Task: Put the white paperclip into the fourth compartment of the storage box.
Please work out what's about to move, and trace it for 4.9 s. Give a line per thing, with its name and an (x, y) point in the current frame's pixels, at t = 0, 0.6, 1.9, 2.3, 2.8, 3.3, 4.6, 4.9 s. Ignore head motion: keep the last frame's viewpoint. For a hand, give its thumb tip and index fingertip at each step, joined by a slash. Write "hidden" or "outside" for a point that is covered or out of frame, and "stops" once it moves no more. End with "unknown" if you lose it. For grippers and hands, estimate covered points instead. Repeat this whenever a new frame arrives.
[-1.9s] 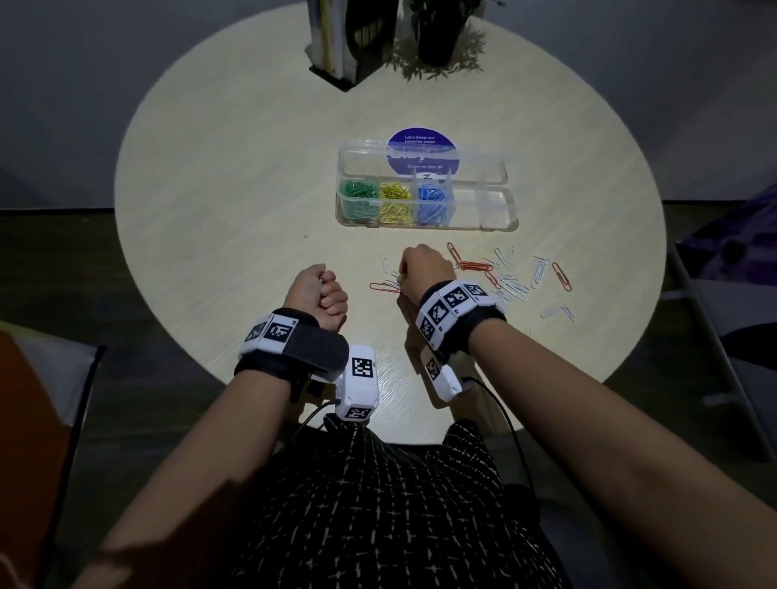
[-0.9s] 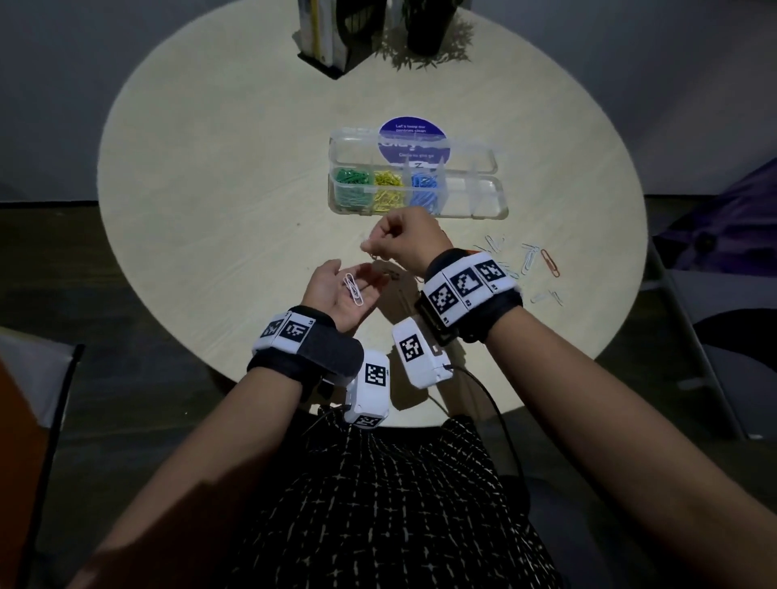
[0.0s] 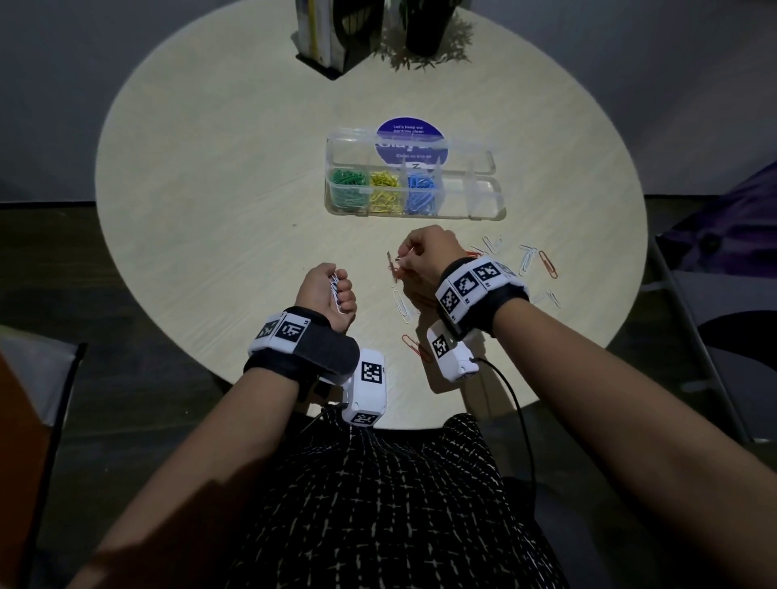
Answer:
bunch of white paperclips: (335, 291) (343, 290) (427, 278) (415, 275) (451, 275) (438, 273) hidden hidden
left hand: (337, 270)/(338, 276) (336, 268)/(354, 271) (429, 254)/(447, 259) (421, 251)/(434, 257) (455, 249)/(482, 249) (438, 246)/(470, 252) (466, 109)/(457, 135) (470, 146)/(478, 159)
right hand: (405, 258)/(400, 257) (406, 275)/(403, 272) (498, 249)/(489, 253) (491, 269)/(496, 270) (478, 243)/(477, 243) (496, 244)/(496, 245) (503, 273)/(503, 267) (508, 268)/(505, 268)

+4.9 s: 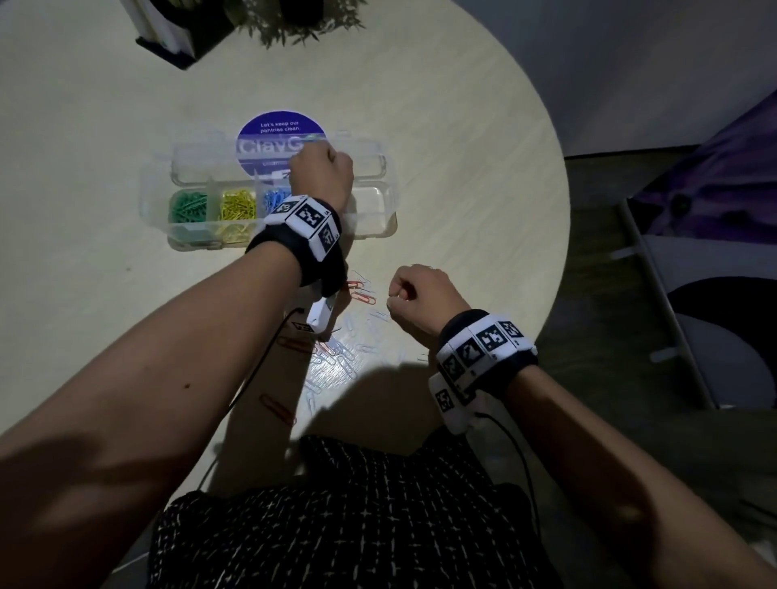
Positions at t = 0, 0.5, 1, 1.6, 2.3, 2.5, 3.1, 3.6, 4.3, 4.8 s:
bunch of white paperclips: hidden hidden hidden hidden (308, 307) (288, 319) (314, 324) (287, 331) (255, 384) (231, 395)
left hand: (331, 154)/(334, 174) (365, 266)/(370, 255) (352, 260)/(359, 260) (336, 283)/(349, 287) (310, 281)/(311, 300) (295, 283)/(287, 309) (308, 290)/(336, 304) (285, 302)/(289, 314) (237, 354)/(266, 351) (223, 364)/(226, 386)
right hand: (393, 298)/(393, 297) (410, 289)/(420, 290) (418, 298)/(419, 299) (415, 268)/(418, 267) (353, 253)/(352, 254) (368, 286)/(371, 288) (341, 298)/(339, 295) (386, 311)/(383, 318) (306, 362)/(303, 361) (309, 333)/(314, 320)

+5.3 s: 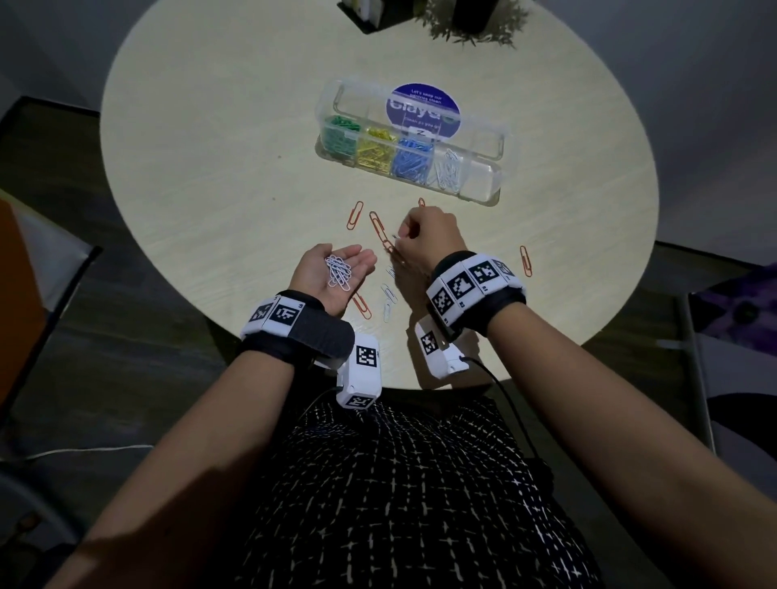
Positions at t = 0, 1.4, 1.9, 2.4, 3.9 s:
bunch of white paperclips: (339, 272) (344, 262) (354, 265) hidden hidden
left hand: (334, 245)/(362, 249) (344, 237)/(359, 243) (347, 234)/(375, 239) (331, 225)/(348, 259) (482, 82)/(469, 116)
right hand: (405, 235)/(401, 238) (403, 250)/(406, 248) (373, 235)/(374, 230) (428, 259)/(435, 259) (478, 263)/(481, 252)

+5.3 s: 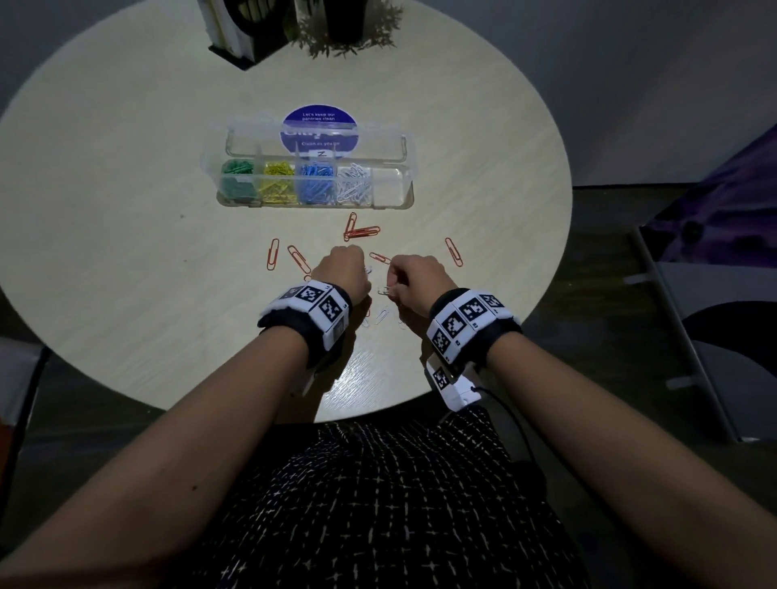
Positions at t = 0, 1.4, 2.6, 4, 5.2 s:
bunch of white paperclips: hidden (255, 301) hidden hidden (309, 316)
left hand: (360, 269)/(355, 265) (251, 264)/(245, 287) (324, 286)/(319, 274) (239, 280)/(238, 295) (301, 287)/(313, 294)
right hand: (394, 285)/(389, 287) (376, 270)/(366, 273) (351, 313)/(354, 305) (353, 289)/(362, 288) (306, 276)/(308, 271)

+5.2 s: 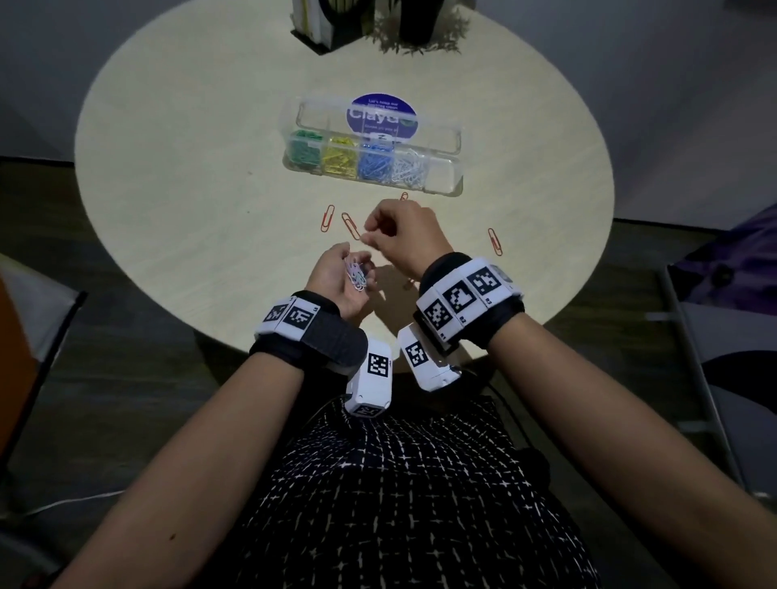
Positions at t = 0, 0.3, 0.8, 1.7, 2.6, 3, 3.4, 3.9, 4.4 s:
bunch of white paperclips: (357, 274) (370, 268) (389, 259) hidden (393, 258) (375, 258) (379, 249) (379, 230) (378, 211)
left hand: (353, 247)/(366, 252) (372, 253)/(370, 262) (393, 239)/(398, 244) (428, 237)/(426, 243) (400, 235)/(401, 242) (372, 234)/(391, 240) (372, 228)/(397, 233) (390, 197)/(388, 203) (374, 185)/(393, 189)
right hand: (365, 232)/(366, 229) (465, 272)/(460, 275) (440, 289)/(435, 281) (485, 285)/(485, 283) (470, 274)/(469, 272) (449, 264)/(450, 262) (426, 248)/(427, 244) (443, 210)/(437, 216) (421, 226)/(421, 227)

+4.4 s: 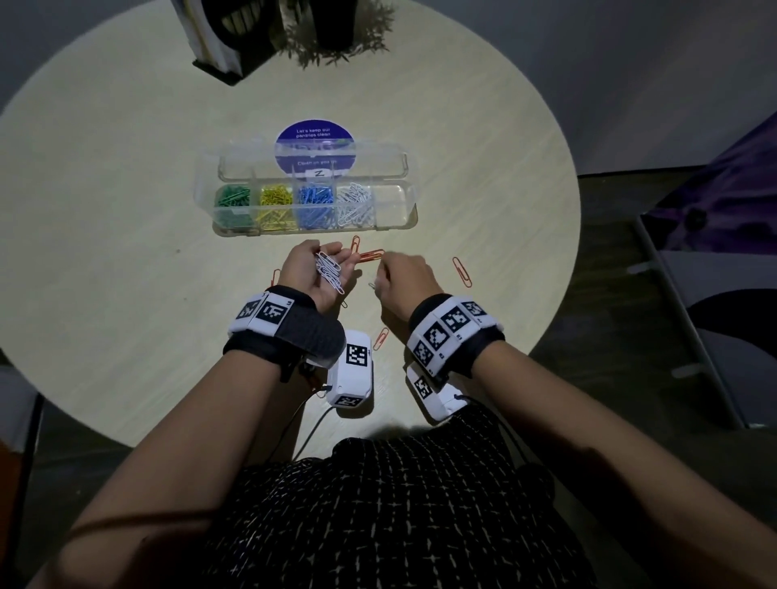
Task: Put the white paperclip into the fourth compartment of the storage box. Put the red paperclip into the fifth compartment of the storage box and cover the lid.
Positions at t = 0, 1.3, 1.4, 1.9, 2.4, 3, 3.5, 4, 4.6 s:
red paperclip: (461, 271) (441, 273) (424, 279) hidden hidden hidden hidden hidden hidden
bunch of red paperclips: hidden hidden hidden hidden (311, 292) (251, 292) (193, 293) (178, 325) (243, 297)
left hand: (319, 241)/(340, 246) (356, 131)/(368, 154) (344, 139)/(359, 162) (264, 275)/(271, 273) (296, 285)/(301, 275) (256, 245)/(282, 267) (199, 264)/(199, 278) (174, 296)/(177, 301) (229, 263)/(249, 278)
right hand: (379, 279)/(380, 277) (444, 272)/(450, 275) (425, 281)/(430, 283) (385, 284)/(385, 287) (379, 304)/(384, 298) (275, 271)/(278, 275) (295, 297)/(297, 288) (266, 287)/(273, 287) (261, 263)/(264, 254)

